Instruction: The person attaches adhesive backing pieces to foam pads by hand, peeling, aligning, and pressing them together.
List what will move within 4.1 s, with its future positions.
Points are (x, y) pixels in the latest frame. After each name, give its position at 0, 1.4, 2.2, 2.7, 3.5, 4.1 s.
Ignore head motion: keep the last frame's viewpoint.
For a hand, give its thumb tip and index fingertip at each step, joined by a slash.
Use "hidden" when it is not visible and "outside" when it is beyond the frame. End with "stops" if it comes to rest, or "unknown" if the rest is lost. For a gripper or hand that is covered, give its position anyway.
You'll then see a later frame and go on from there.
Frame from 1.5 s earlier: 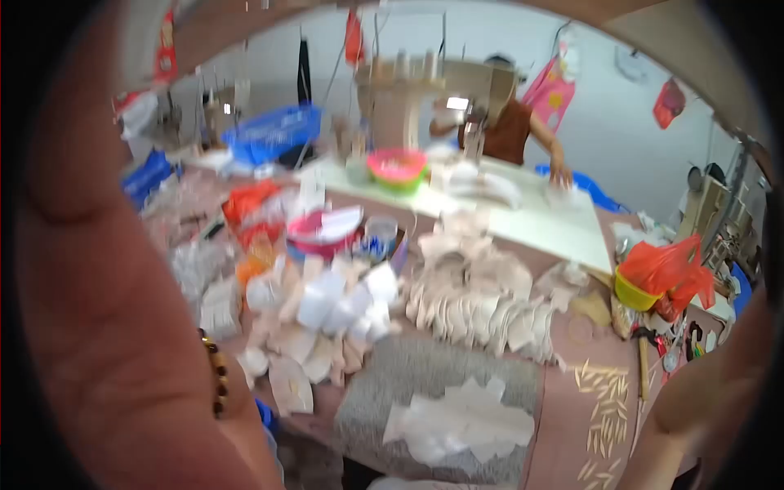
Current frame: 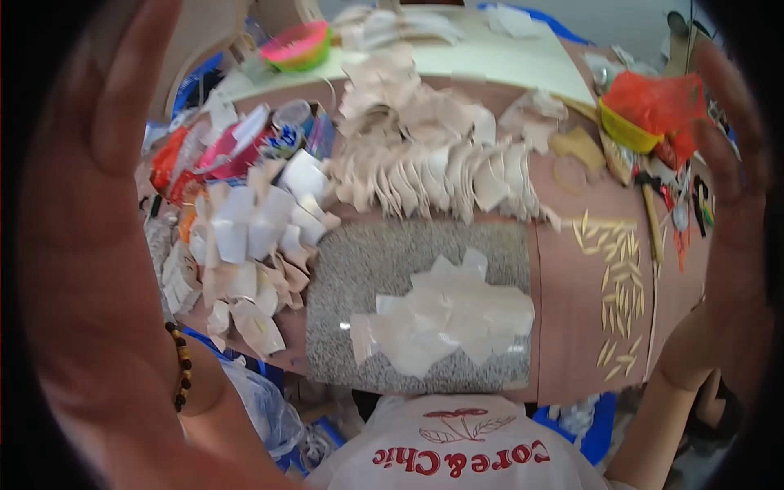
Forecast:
beige shaped foam pad: hidden (422, 245) (442, 229) (455, 242) (459, 246) (456, 251)
white adhesive backing piece: hidden (476, 318) (513, 314) (495, 283) (475, 282) (462, 281)
left hand: (229, 275)/(122, 114) (472, 297)/(462, 263) (477, 304)/(475, 279) (450, 283)/(453, 254) (453, 291)/(459, 267) (444, 286)/(442, 264)
right hand: (665, 301)/(680, 165) (494, 315)/(494, 312) (533, 303)/(543, 286) (498, 291)/(494, 284) (482, 290)/(481, 288) (474, 290)/(476, 289)

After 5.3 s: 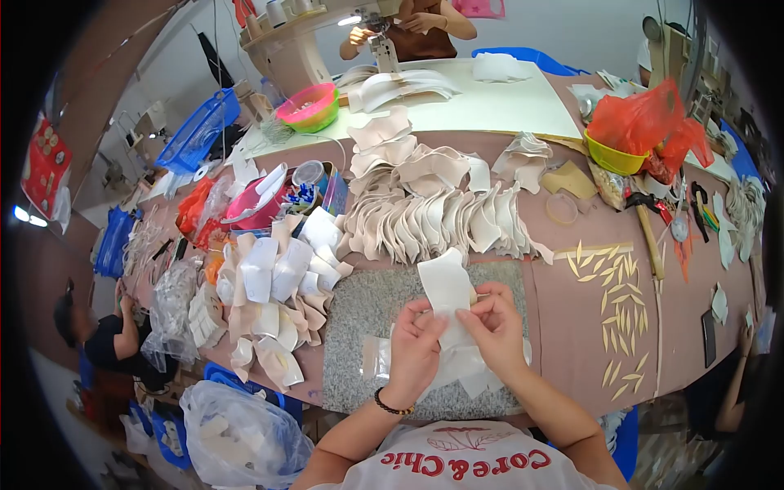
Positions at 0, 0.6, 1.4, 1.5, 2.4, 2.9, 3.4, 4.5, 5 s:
beige shaped foam pad: (446, 288) (466, 336) (427, 343) (432, 331) (426, 332) (429, 335) (427, 335) (433, 345) (434, 340)
white adhesive backing piece: (451, 306) (460, 325) (470, 334) (478, 331) (440, 334) stops
left hand: (442, 314)/(433, 303) (447, 336)/(442, 318) (404, 324)/(408, 296) (389, 325)/(408, 300) (432, 348)/(432, 319) (444, 351)/(441, 324) (445, 346)/(440, 320) (448, 340)/(440, 328) (445, 332)/(426, 324)
right hand: (460, 317)/(470, 315) (477, 331)/(481, 300) (468, 338)/(460, 339) (471, 336)/(466, 336) (457, 365)/(460, 360) (458, 367)/(450, 356) (458, 361)/(450, 355) (460, 351)/(457, 353) (460, 346)/(459, 351)

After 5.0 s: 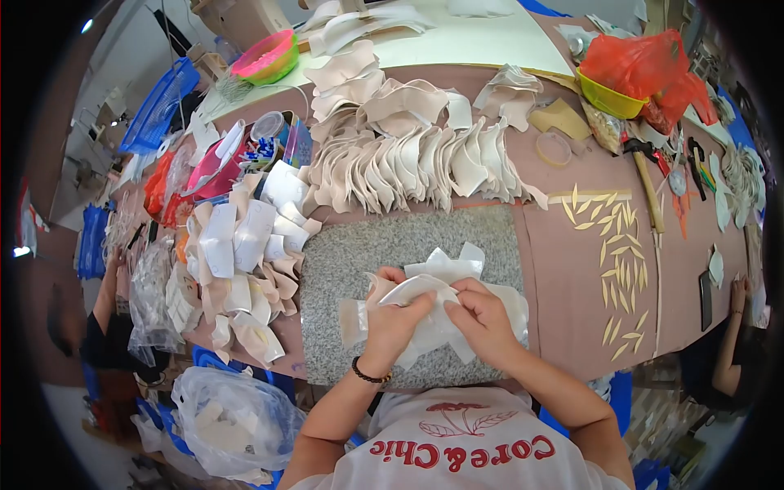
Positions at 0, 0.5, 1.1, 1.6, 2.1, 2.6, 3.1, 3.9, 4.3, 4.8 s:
beige shaped foam pad: (416, 304) (421, 300) (431, 294) (435, 310) (435, 313) (394, 304) (411, 285) (433, 296) (404, 291) (414, 325)
white adhesive backing piece: (429, 300) (432, 297) (449, 296) (457, 309) (460, 316) (409, 303) (428, 285) (434, 295) (404, 289) (414, 325)
left hand: (429, 293)/(406, 286) (432, 295)/(412, 281) (432, 315)/(428, 274) (427, 321)/(434, 291) (435, 333)/(430, 304) (395, 318)/(388, 299) (413, 299)/(403, 277) (426, 320)/(413, 317) (388, 314)/(378, 291) (381, 334)/(379, 304)
right hand: (448, 310)/(446, 315) (449, 306)/(456, 308) (453, 302)/(457, 278) (451, 315)/(441, 310) (450, 319)/(443, 306) (433, 315)/(426, 305) (445, 295)/(433, 268) (447, 306)/(433, 289) (436, 293)/(430, 279) (450, 334)/(422, 315)

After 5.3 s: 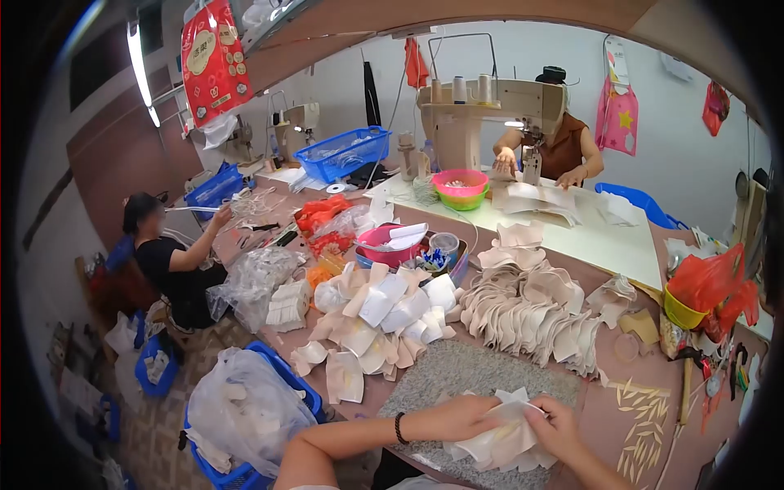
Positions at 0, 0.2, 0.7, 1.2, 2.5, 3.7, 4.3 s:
beige shaped foam pad: (506, 434) (503, 447) (500, 459) (508, 457) (514, 455) (518, 440) (511, 459)
white adhesive backing piece: (521, 414) hidden hidden hidden (509, 444) (513, 444) (511, 459)
left hand: (501, 427)/(503, 411) (508, 428)/(523, 405) (502, 445)/(522, 430) (486, 467)/(498, 461) (509, 450)/(523, 436) (502, 432)/(522, 416) (495, 452)/(520, 443)
right hand: (522, 417)/(522, 415) (521, 420)/(518, 419) (523, 434)/(510, 434) (525, 430)/(517, 433) (538, 431)/(535, 430) (525, 466)/(523, 450) (530, 454)/(532, 440)

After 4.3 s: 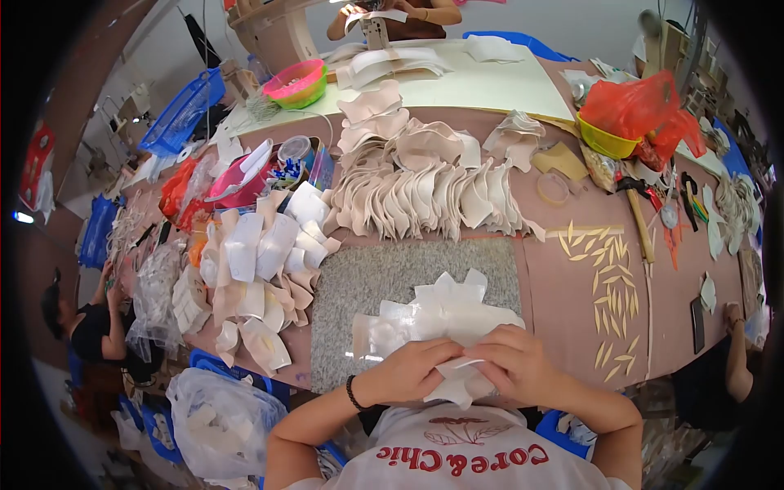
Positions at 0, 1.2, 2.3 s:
beige shaped foam pad: (461, 380) (440, 424) (461, 328)
white adhesive backing piece: (461, 380) (421, 422) (461, 328)
left hand: (439, 373)/(463, 353) (436, 407)/(438, 401) (441, 348)/(454, 322)
right hand: (480, 369)/(473, 355) (447, 397)/(447, 393) (481, 329)/(474, 311)

